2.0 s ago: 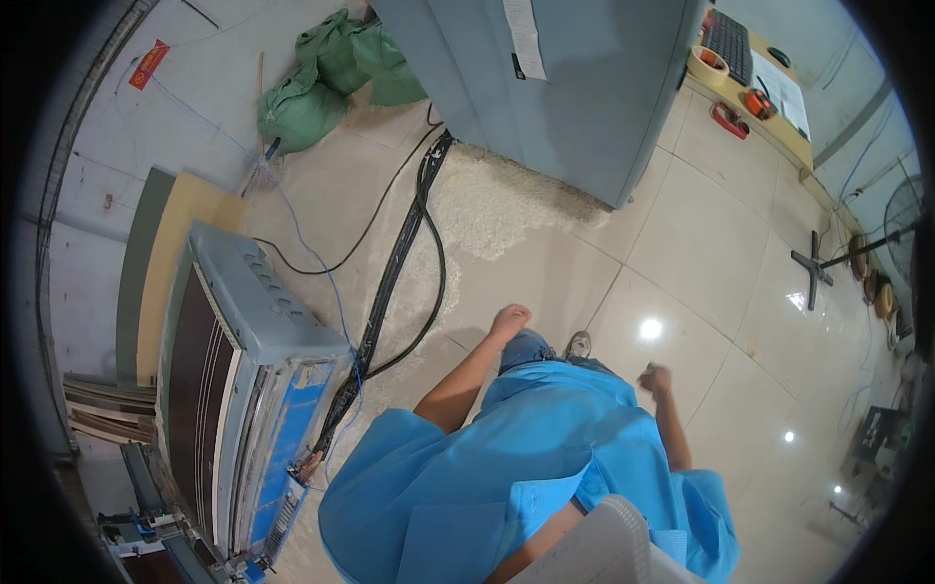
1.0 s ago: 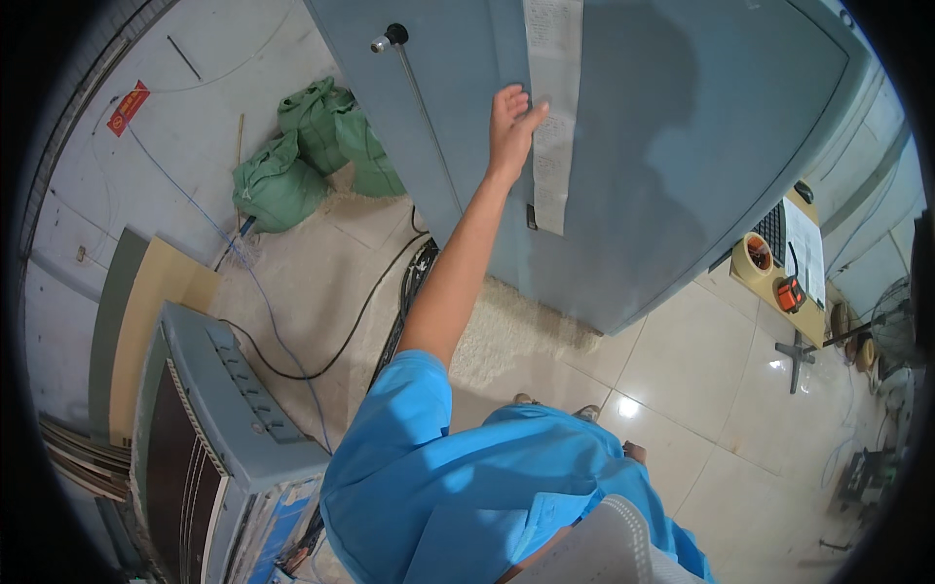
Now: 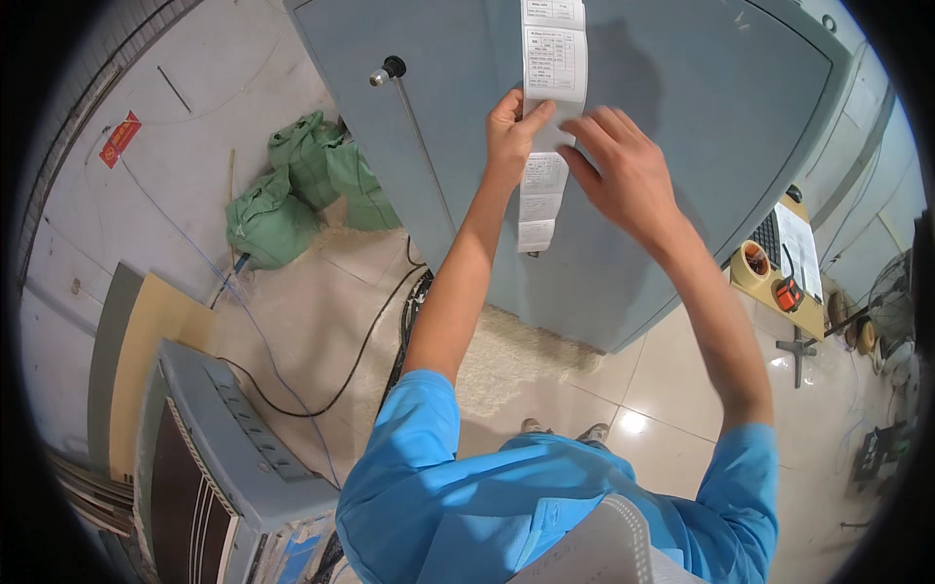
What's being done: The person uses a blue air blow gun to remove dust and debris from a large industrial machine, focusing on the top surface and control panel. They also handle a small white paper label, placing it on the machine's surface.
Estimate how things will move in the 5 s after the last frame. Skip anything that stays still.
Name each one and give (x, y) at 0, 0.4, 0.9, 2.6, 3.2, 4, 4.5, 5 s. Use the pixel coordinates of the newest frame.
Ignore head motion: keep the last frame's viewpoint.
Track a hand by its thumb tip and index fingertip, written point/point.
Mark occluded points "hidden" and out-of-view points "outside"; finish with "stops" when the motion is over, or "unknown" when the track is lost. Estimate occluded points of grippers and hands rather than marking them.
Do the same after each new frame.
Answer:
small white paper label: (555, 63) (562, 49) (560, 49) (482, 55) (274, 325) (345, 453) (254, 419) (183, 408)
long white label backing strip: (549, 131) (552, 159) (551, 160) (528, 175) stops
left hand: (547, 103)/(547, 97) (546, 110)/(553, 98) (549, 108)/(555, 96) (496, 155)/(482, 152) (278, 329)/(287, 328) (342, 448)/(351, 452) (252, 415)/(258, 417) (183, 403)/(184, 405)
right hand: (577, 153)/(576, 134) (545, 107)/(539, 94) (553, 105)/(544, 90) (482, 118)/(461, 102) (286, 330)/(279, 327) (185, 391)/(183, 391) (184, 435)/(180, 437) (189, 457)/(187, 467)

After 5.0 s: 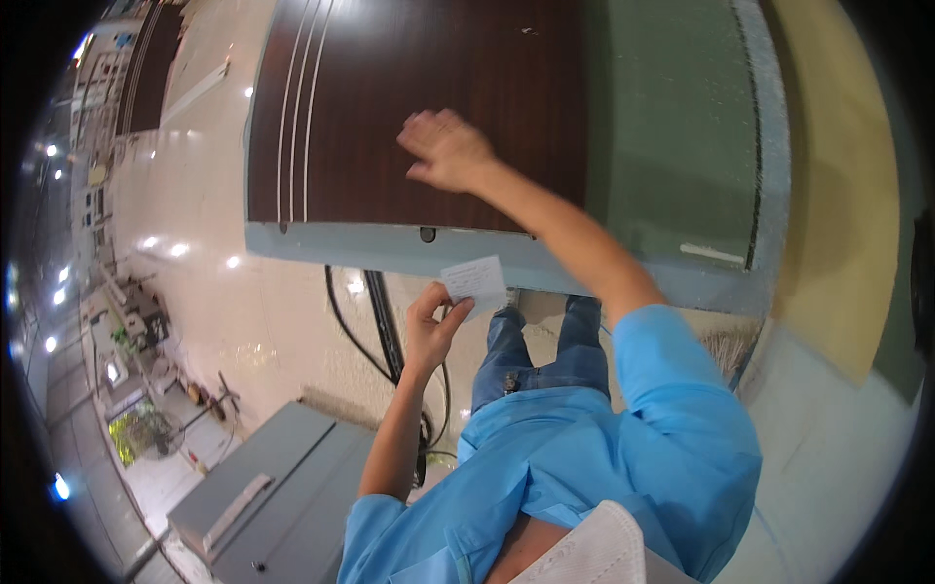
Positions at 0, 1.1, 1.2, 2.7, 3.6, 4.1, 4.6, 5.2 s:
small white paper label: (475, 283) (527, 161) (527, 161) (525, 167) (532, 171) stops
left hand: (468, 303)/(464, 299) (522, 175)/(508, 174) (520, 175)/(505, 173) (522, 186)/(485, 183) (503, 218)/(471, 220) (506, 443)/(503, 447) (447, 463)/(454, 465) (377, 443)/(387, 440)
right hand: (431, 153)/(428, 120) (537, 146)/(544, 141) (535, 144)/(543, 139) (536, 148)/(544, 138) (540, 124)/(543, 99) (540, 212)/(550, 171) (507, 191)/(508, 175) (512, 287)/(523, 275)

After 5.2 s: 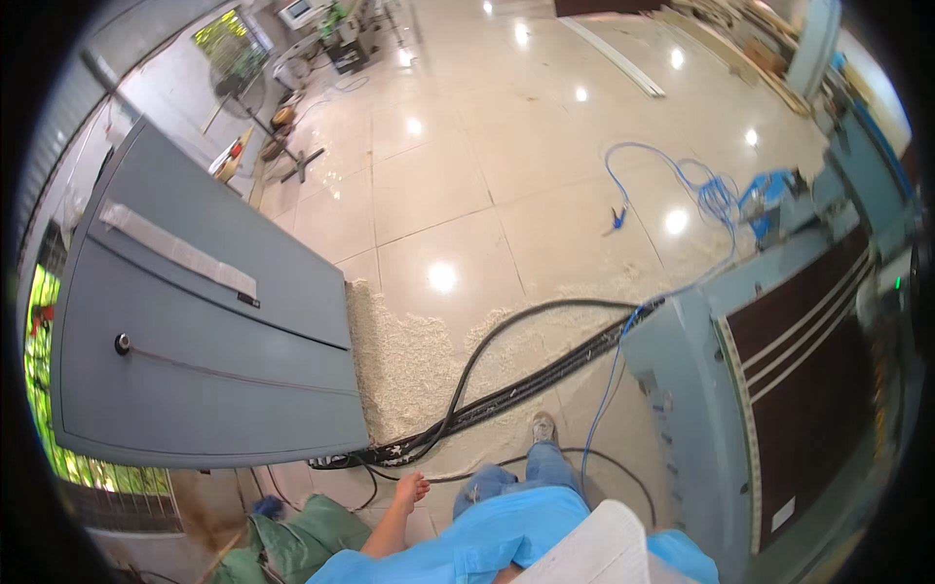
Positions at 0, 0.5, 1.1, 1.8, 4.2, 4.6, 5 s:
left hand: (416, 471)/(423, 477) (410, 384)/(421, 402) (382, 158)/(392, 168) (429, 131)/(429, 135) (419, 200)/(422, 205) (439, 187)/(443, 195) (464, 129)/(473, 135)
right hand: (660, 517)/(668, 517) (457, 166)/(461, 165) (481, 309)/(487, 318) (490, 89)/(493, 91) unknown

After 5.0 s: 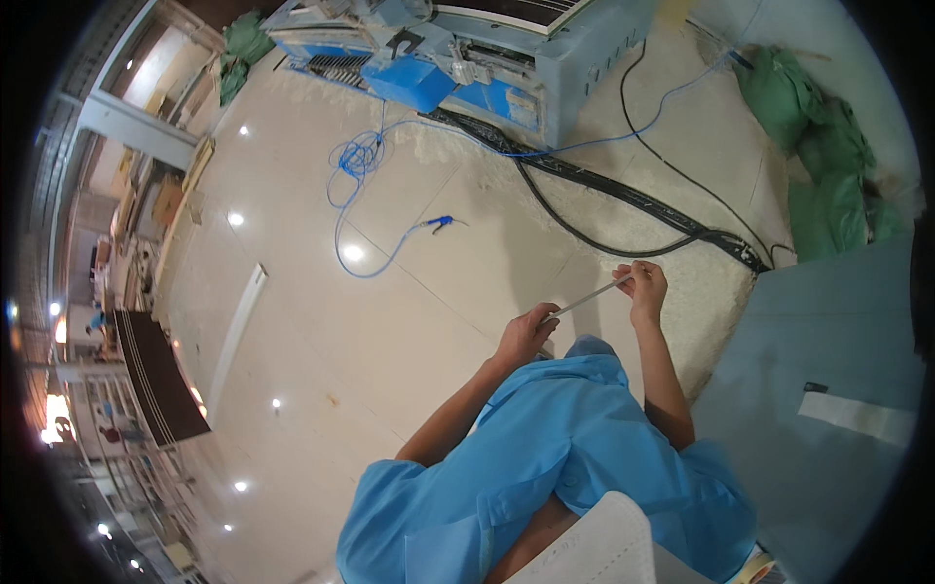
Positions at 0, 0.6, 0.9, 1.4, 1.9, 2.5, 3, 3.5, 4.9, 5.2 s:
blue air blow gun with hose: (441, 222) (441, 222) (441, 222) (447, 221) (458, 247) (400, 188) (449, 123) (490, 44) (528, 56) (531, 55)
thin metal strip: (589, 296) (505, 280) (493, 253) (448, 228) hidden hidden (482, 157) (572, 86) (591, 54) (576, 40)
left hand: (556, 324)/(554, 311) (479, 265)/(472, 260) (452, 296)/(446, 296) (440, 313)/(439, 311) (444, 307)/(443, 306) (412, 230)/(406, 209) (451, 144)/(447, 150) (500, 56)/(492, 70) (530, 70)/(518, 76) (533, 70)/(521, 73)
right hand: (636, 261)/(634, 263) (509, 282)/(517, 281) (493, 257)/(501, 257) (440, 228)/(450, 224) (458, 261)/(462, 258) (408, 219)/(412, 213) (481, 145)/(488, 154) (577, 92)/(581, 98) (590, 46)/(593, 56) (580, 40)/(583, 50)

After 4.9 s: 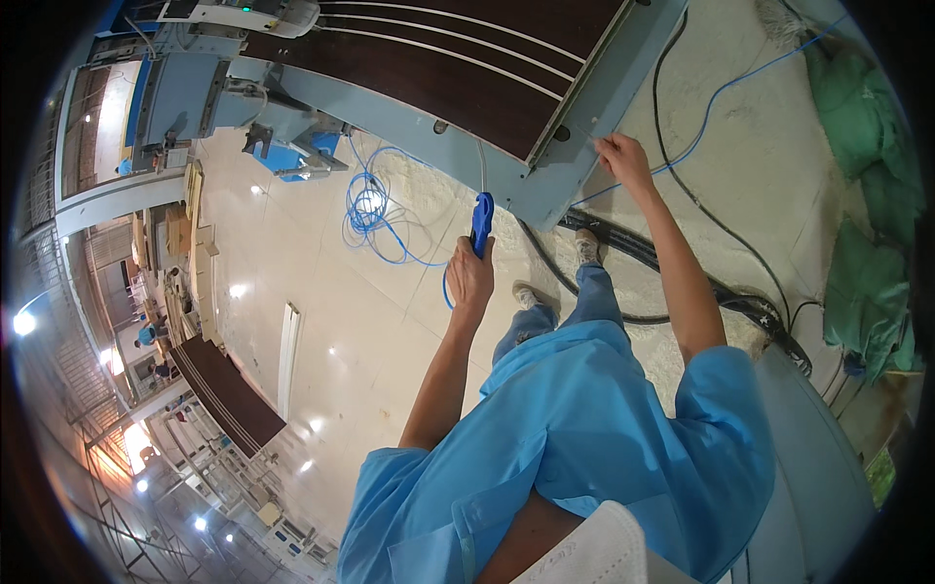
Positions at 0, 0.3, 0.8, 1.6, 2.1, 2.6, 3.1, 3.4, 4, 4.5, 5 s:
blue air blow gun with hose: (482, 220) (486, 222) (495, 225) (497, 222) (507, 209) (564, 139) (568, 122) (569, 123) (561, 112) (534, 104) (451, 184)
thin metal strip: (598, 155) (573, 113) (571, 114) (576, 117) (574, 115) (576, 114) (575, 113) (582, 116) (565, 107) stops
left hand: (489, 240)/(474, 251) (494, 242)/(476, 250) (502, 247)/(486, 256) (506, 245)/(490, 254) (517, 240)/(502, 241) (569, 174)/(558, 129) (564, 159)/(560, 108) (563, 161)/(559, 109) (552, 152)/(544, 102) (528, 141)/(527, 98) (472, 212)/(452, 182)
right hand: (596, 141)/(600, 154) (580, 117)/(586, 131) (577, 118)/(586, 132) (582, 120)/(593, 133) (580, 117)/(594, 131) (578, 114)/(591, 126) (581, 114)/(594, 126) (602, 128)/(608, 139) (587, 118)/(591, 129) (552, 105)/(566, 120) (558, 96)/(572, 110)

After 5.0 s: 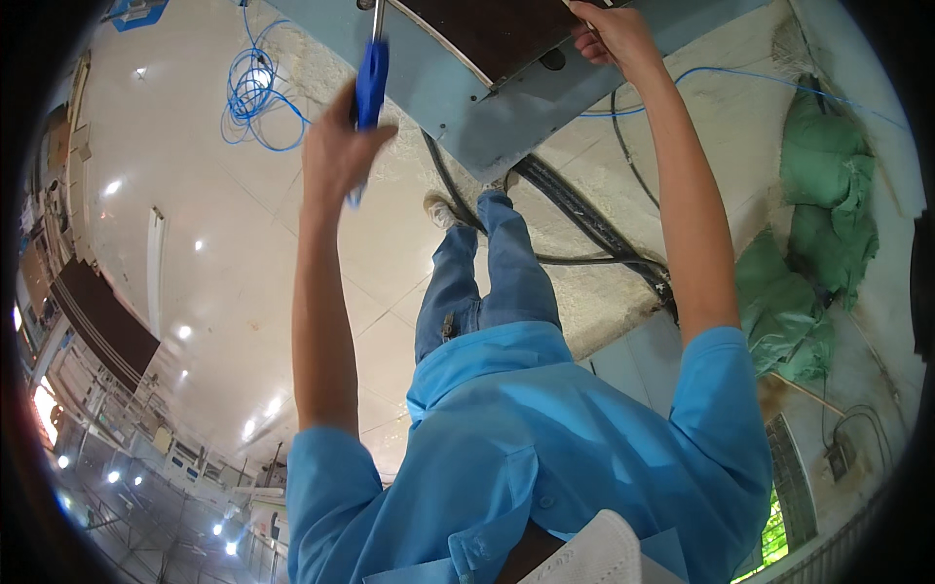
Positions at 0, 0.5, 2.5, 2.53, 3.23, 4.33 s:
blue air blow gun with hose: (371, 83) (452, 270) (491, 258) (492, 258) (502, 248) (566, 40)
thin metal strip: (584, 22) (602, 17) (601, 46) (602, 46) (599, 39) (634, 100)
left hand: (393, 129)/(370, 78) (444, 296)/(445, 252) (481, 273)/(478, 255) (480, 274)/(477, 255) (489, 266)/(489, 246) (519, 62)/(553, 8)
right hand: (572, 8)/(579, 31) (586, 6)/(596, 25) (598, 41)/(606, 60) (598, 42)/(606, 61) (594, 33)/(603, 52) (571, 11)/(579, 37)

